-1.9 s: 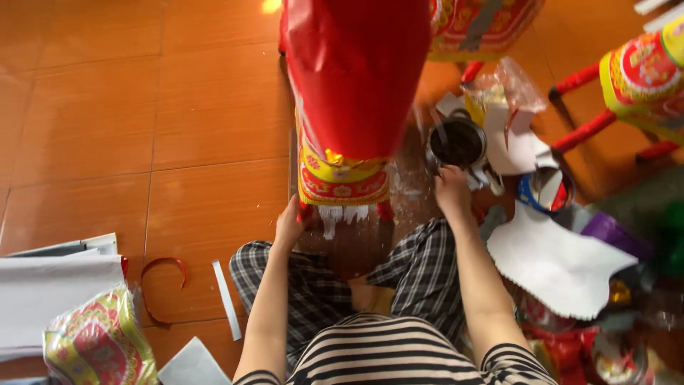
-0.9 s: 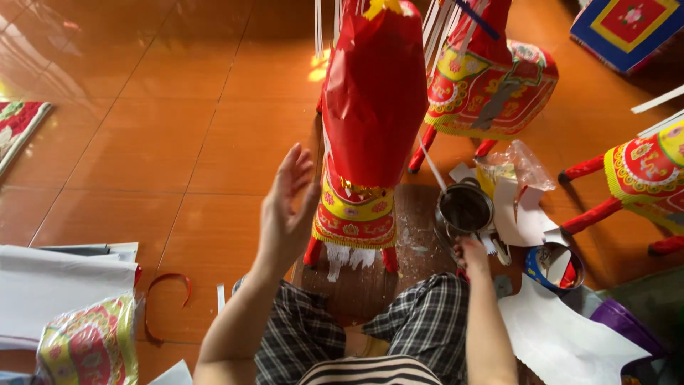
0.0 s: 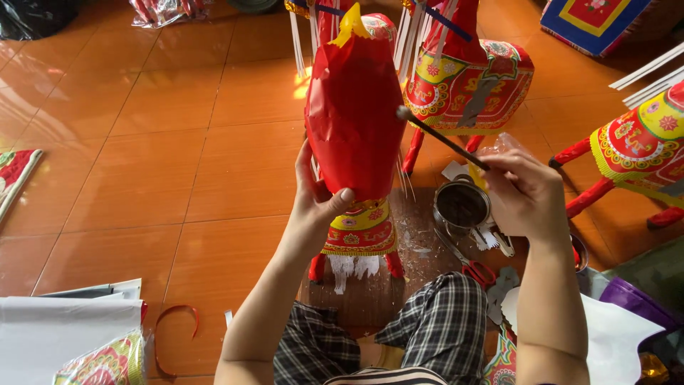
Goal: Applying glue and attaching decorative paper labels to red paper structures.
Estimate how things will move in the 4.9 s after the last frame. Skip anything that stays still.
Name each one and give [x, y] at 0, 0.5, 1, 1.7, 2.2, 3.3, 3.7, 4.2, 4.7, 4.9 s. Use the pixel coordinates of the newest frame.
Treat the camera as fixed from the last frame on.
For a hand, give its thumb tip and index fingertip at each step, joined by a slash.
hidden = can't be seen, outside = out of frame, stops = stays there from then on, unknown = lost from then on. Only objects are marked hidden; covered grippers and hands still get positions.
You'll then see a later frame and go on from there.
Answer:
dark wooden glue stick: [449, 143] [445, 159] [452, 151] [461, 135] [503, 129] [471, 59] [469, 74] [486, 54] [406, 23] [404, 27]
left hand: [352, 193]/[316, 138] [356, 193]/[317, 138] [366, 190]/[339, 137] [367, 192]/[346, 142] [367, 195]/[338, 141] [316, 122]/[293, 73] [338, 53]/[386, 14] [330, 41]/[357, 11] [338, 38]/[338, 5] [337, 40]/[341, 13]
right hand: [480, 180]/[477, 166] [462, 176]/[456, 169] [479, 139]/[464, 125] [523, 133]/[512, 128] [538, 128]/[542, 133] [521, 66]/[513, 58] [498, 71]/[492, 68] [554, 58]/[545, 58] [371, 44]/[373, 14] [370, 34]/[366, 21]

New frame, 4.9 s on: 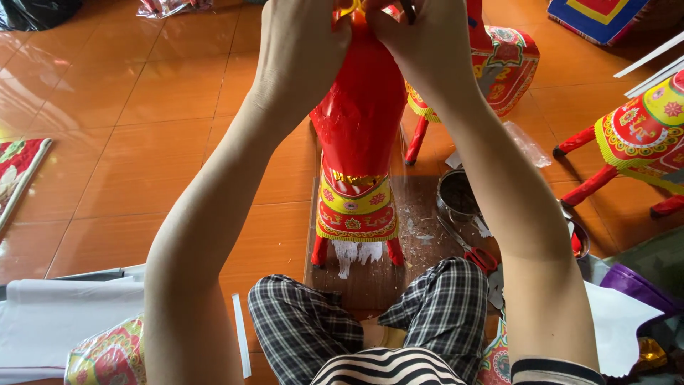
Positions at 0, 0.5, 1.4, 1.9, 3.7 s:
dark wooden glue stick: [406, 9] [408, 21] [362, 35] [371, 30] hidden
left hand: [341, 23]/outside [338, 38]/[348, 39] [343, 50]/[352, 38] [338, 37]/[343, 29] unknown
right hand: [374, 16]/[369, 3] [382, 29]/[369, 25] [380, 52]/[368, 33] [392, 44]/[384, 24] [450, 241]/[454, 233]

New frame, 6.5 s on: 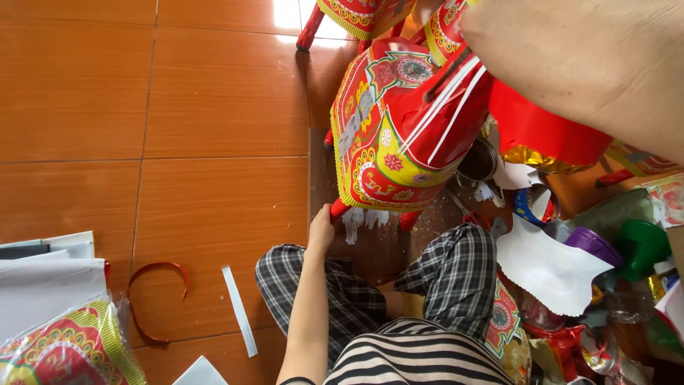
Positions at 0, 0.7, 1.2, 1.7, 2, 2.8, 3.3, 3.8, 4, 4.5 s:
red paper horse: [427, 123] [414, 131] [436, 96] [483, 115] [483, 115] [483, 115] [483, 115] [499, 95] [510, 95] [517, 95]
dark wooden glue stick: hidden hidden [649, 114] hidden hidden hidden [487, 160] [511, 209] [474, 206] [524, 201]
left hand: [337, 218]/[334, 210] [337, 218]/[332, 205] [334, 219]/[320, 200] [377, 217]/[374, 208] [415, 231]/[411, 221] [394, 253]/[389, 247] [420, 222]/[425, 211] [430, 153]/[469, 140] [430, 146]/[479, 132] [438, 145]/[488, 146]

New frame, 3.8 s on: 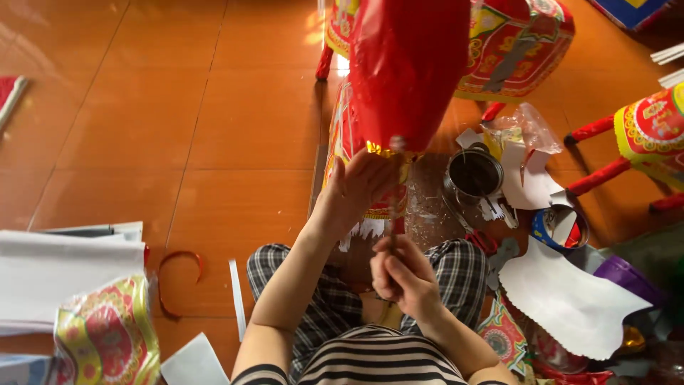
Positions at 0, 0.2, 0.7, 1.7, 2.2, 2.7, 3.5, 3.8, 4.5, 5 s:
red paper horse: [390, 112] [398, 112] [399, 112] [387, 111] [383, 112] [391, 103] [391, 97] [386, 102] [393, 127] [393, 127]
dark wooden glue stick: [398, 214] [371, 210] [412, 209] [413, 196] [412, 193] [419, 193] [421, 190] [452, 190] [484, 190] [492, 190]
left hand: [341, 162]/[378, 153] [334, 154]/[384, 146] [332, 152]/[376, 155] [325, 149]/[373, 141] [342, 157]/[380, 142] [350, 137]/[395, 129] [352, 132]/[395, 121] [345, 135]/[388, 129] [304, 227]/[313, 223] [311, 239]/[317, 235]
right hand: [391, 262]/[377, 250] [374, 250]/[361, 239] [400, 253]/[378, 239] [409, 227]/[396, 210] [407, 224]/[394, 212] [403, 222]/[416, 214] [404, 212]/[415, 204] [423, 211]/[431, 203] [492, 194]/[491, 189] [494, 194]/[499, 181]

